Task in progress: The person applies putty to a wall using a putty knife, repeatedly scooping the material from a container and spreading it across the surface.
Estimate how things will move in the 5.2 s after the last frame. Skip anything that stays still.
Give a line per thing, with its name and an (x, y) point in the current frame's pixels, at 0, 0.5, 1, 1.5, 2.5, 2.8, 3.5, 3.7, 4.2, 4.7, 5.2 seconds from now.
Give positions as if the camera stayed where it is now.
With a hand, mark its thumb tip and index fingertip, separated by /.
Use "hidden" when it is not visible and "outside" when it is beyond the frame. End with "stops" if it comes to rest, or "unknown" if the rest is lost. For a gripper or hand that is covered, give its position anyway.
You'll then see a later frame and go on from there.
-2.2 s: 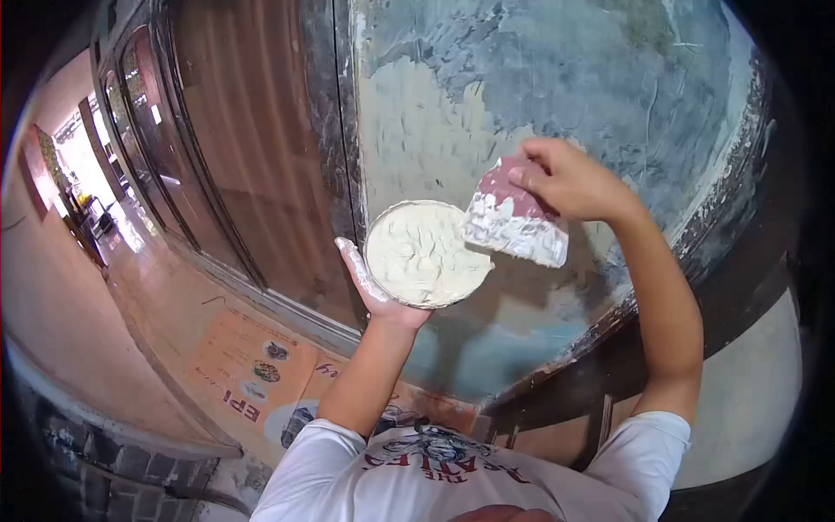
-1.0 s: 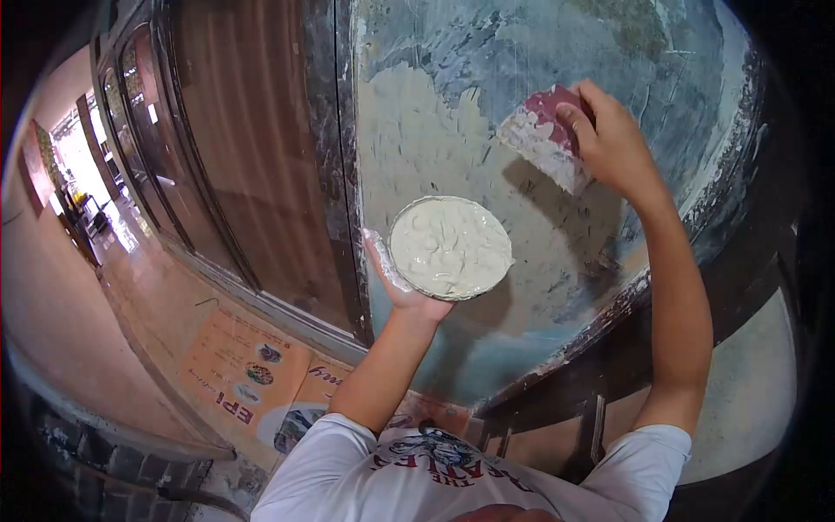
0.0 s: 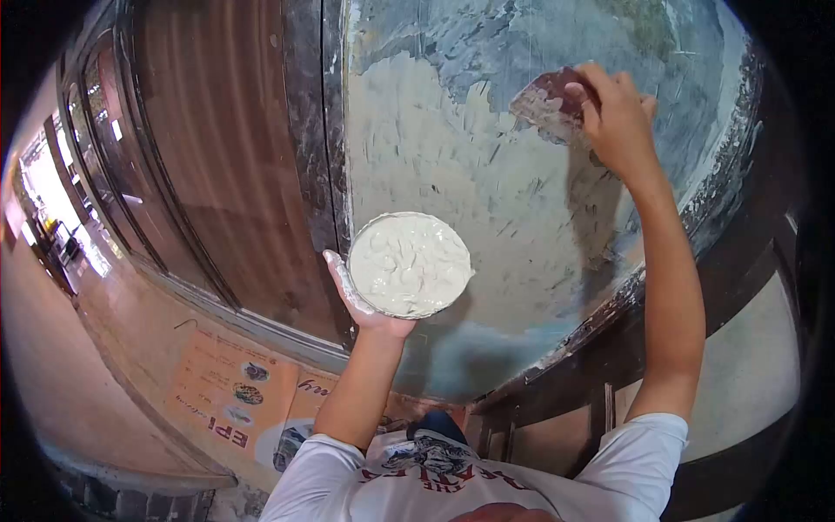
round putty container: (408, 265) (402, 268) (396, 274) (391, 279) (375, 281) (372, 283) (377, 279) (376, 281) (373, 286) (389, 289) (393, 293)
red putty scraper: (549, 106) (541, 112) (531, 119) (549, 94) (537, 139) hidden hidden hidden hidden (554, 86) (555, 94)
right hand: (577, 90)/(576, 78) (568, 93)/(568, 80) (559, 109)/(554, 92) (577, 86)/(575, 72) (567, 125)/(566, 108) (578, 106)/(579, 89) (607, 110)/(610, 95) (575, 135)/(576, 120) (571, 122)/(576, 106) (595, 94)/(599, 81) (608, 108)/(601, 105)

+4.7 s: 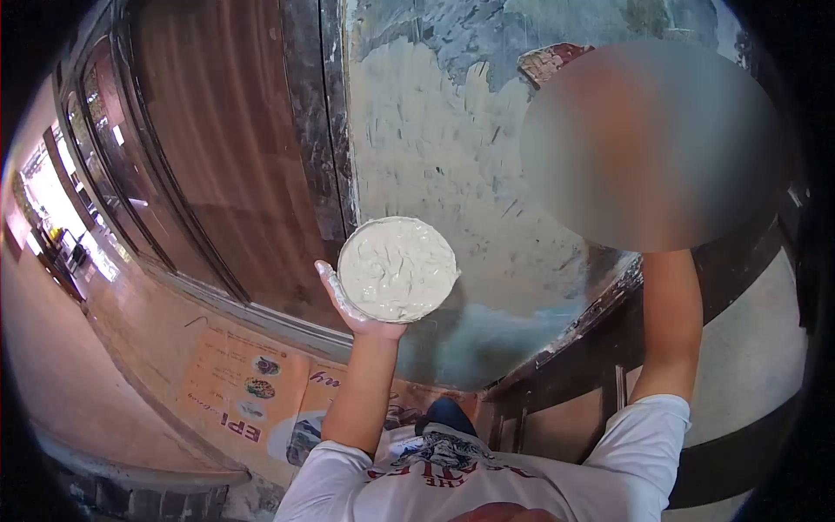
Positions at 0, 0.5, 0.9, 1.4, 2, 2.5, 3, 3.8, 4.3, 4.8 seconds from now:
round putty container: (397, 270) (401, 274) (394, 285) (396, 295) (406, 307) (407, 306) (413, 305) (422, 304) (407, 293) (380, 291)
red putty scraper: (551, 64) (553, 71) (481, 287) (478, 303) (465, 301) (482, 319) (546, 280) (544, 145) (525, 41) (475, 40)
left hand: (319, 267)/(373, 226) (321, 270)/(375, 230) (319, 279)/(370, 243) (320, 288)/(371, 253) (333, 298)/(393, 261) (334, 299)/(388, 264) unknown
right hand: (591, 70)/(595, 57) (605, 83)/(598, 81) (502, 261)/(497, 256) (499, 281)/(495, 276) (496, 281)/(489, 279) (516, 284)/(502, 297) (547, 282)/(537, 280) (629, 136)/(623, 125) (551, 18)/(563, 30) (490, 22)/(503, 13)

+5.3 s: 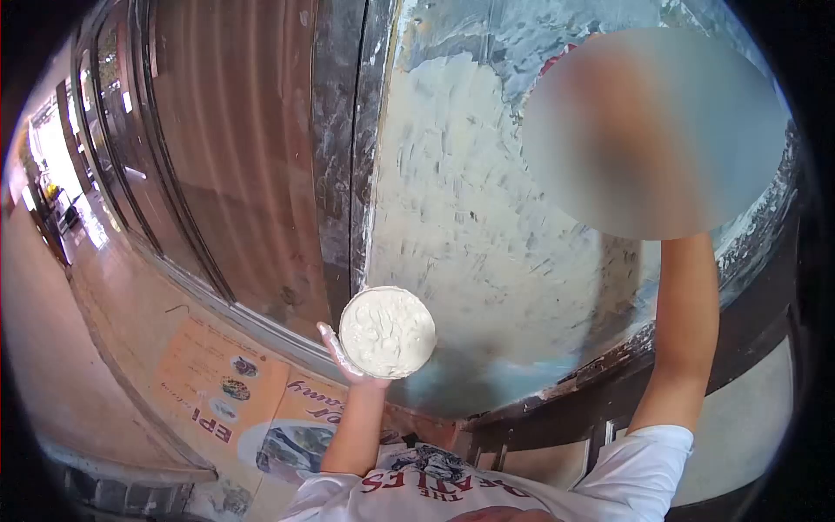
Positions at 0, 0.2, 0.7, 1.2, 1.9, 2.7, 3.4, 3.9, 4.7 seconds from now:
round putty container: (388, 333) (384, 334) (382, 342) (379, 353) (371, 355) (371, 355) (377, 363) (409, 378) (467, 395)
red putty scraper: (555, 72) (556, 73) (556, 74) (556, 75) hidden hidden hidden (479, 368) (510, 400)
left hand: (320, 327)/(367, 294) (316, 330)/(363, 296) (312, 336)/(361, 302) (309, 346)/(359, 312) (301, 347)/(351, 312) (301, 348)/(351, 311) (305, 354)/(356, 319) (339, 363)/(394, 334) (402, 381)/(460, 352)
right hand: (572, 63)/(588, 64) (581, 61)/(596, 65) (576, 75)/(589, 74) (588, 61)/(601, 70) (589, 61)/(602, 72) (569, 76)/(584, 80) (628, 92)/(627, 112) (491, 343)/(485, 345) (544, 369)/(529, 371)

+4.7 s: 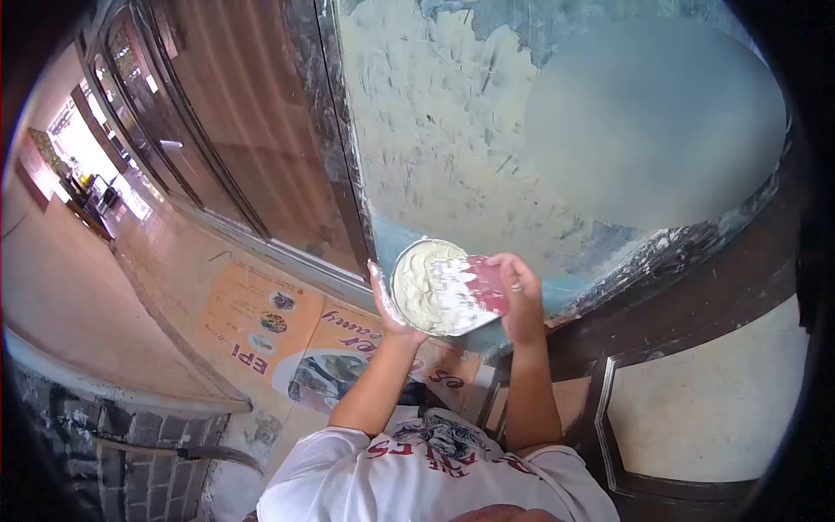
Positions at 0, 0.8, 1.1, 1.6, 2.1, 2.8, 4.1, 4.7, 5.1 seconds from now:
round putty container: (432, 286) (408, 279) (389, 259) (358, 235) (360, 238) (347, 223) (354, 218) stops
red putty scraper: (468, 291) (453, 305) (424, 295) (444, 238) (507, 220) hidden hidden hidden (504, 21)
left hand: (369, 265)/(426, 244) (346, 262)/(402, 239) (327, 241)/(384, 221) (298, 220)/(348, 199) (303, 215)/(353, 198) (285, 208)/(335, 182) (294, 206)/(342, 180) unknown
right hand: (503, 261)/(490, 264) (485, 257)/(465, 278) (455, 244)/(438, 268) (482, 209)/(448, 221) (508, 216)/(497, 218) outside outside outside outside

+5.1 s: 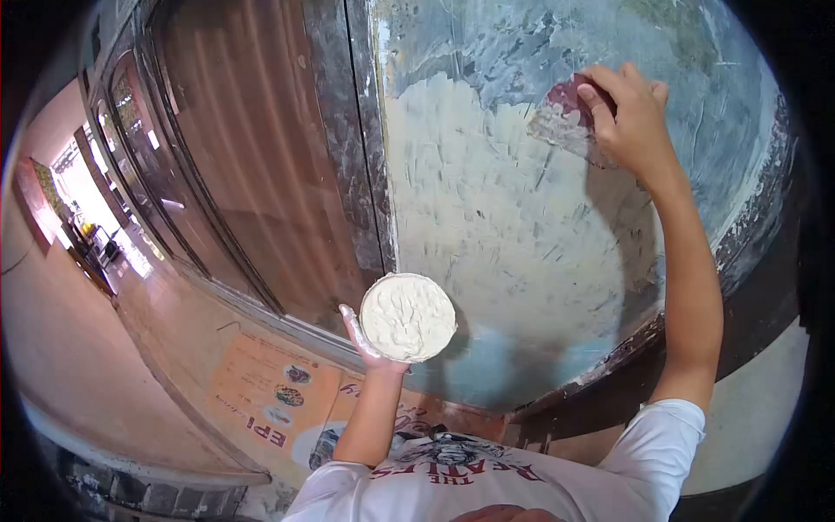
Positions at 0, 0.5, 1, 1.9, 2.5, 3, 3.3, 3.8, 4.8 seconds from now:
round putty container: (407, 317) (405, 317) (398, 321) (397, 320) (410, 320) (416, 324) (430, 329) (466, 343) (496, 340)
red putty scraper: (568, 120) (580, 90) (568, 122) (605, 103) (584, 131) (599, 138) (561, 278) (494, 339) (555, 353)
left hand: (342, 308)/(390, 278) (339, 308)/(387, 278) (333, 314)/(378, 283) (328, 312)/(375, 279) (341, 312)/(386, 282) (347, 316)/(395, 285) (363, 319)/(413, 290) (406, 327)/(459, 302) (434, 324)/(491, 299)
right hand: (588, 85)/(586, 72) (604, 57)/(603, 46) (589, 88)/(588, 77) (635, 71)/(630, 61) (610, 102)/(609, 91) (630, 118)/(634, 111) (600, 240)/(599, 232) (521, 322)/(513, 324) (574, 325)/(563, 341)

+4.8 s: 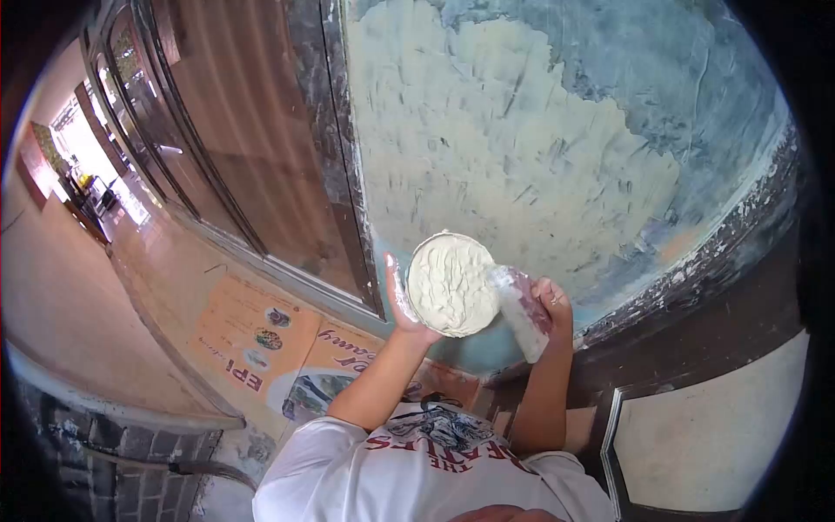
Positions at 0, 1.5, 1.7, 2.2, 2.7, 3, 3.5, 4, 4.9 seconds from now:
round putty container: (451, 283) (425, 276) (429, 277) (427, 277) (428, 281) (426, 281) (428, 285) (421, 290) (428, 288)
red putty scraper: (521, 309) (602, 55) (606, 46) (597, 56) (602, 36) (593, 54) (623, 37) (617, 51) (601, 85)
left hand: (383, 257)/(450, 236) (356, 254)/(415, 232) (358, 254)/(417, 232) (359, 254)/(416, 233) (359, 258)/(417, 236) (358, 260)/(416, 237) (357, 263)/(416, 241) (351, 269)/(409, 245) (359, 267)/(418, 245)
right hand: (544, 280)/(531, 297) (625, 27)/(621, 3) (627, 16)/outside (617, 23)/(614, 4) (630, 7)/(625, 6) (616, 22)/(614, 1) (651, 8)/(648, 11) (646, 20)/(641, 12) (632, 53)/(628, 36)

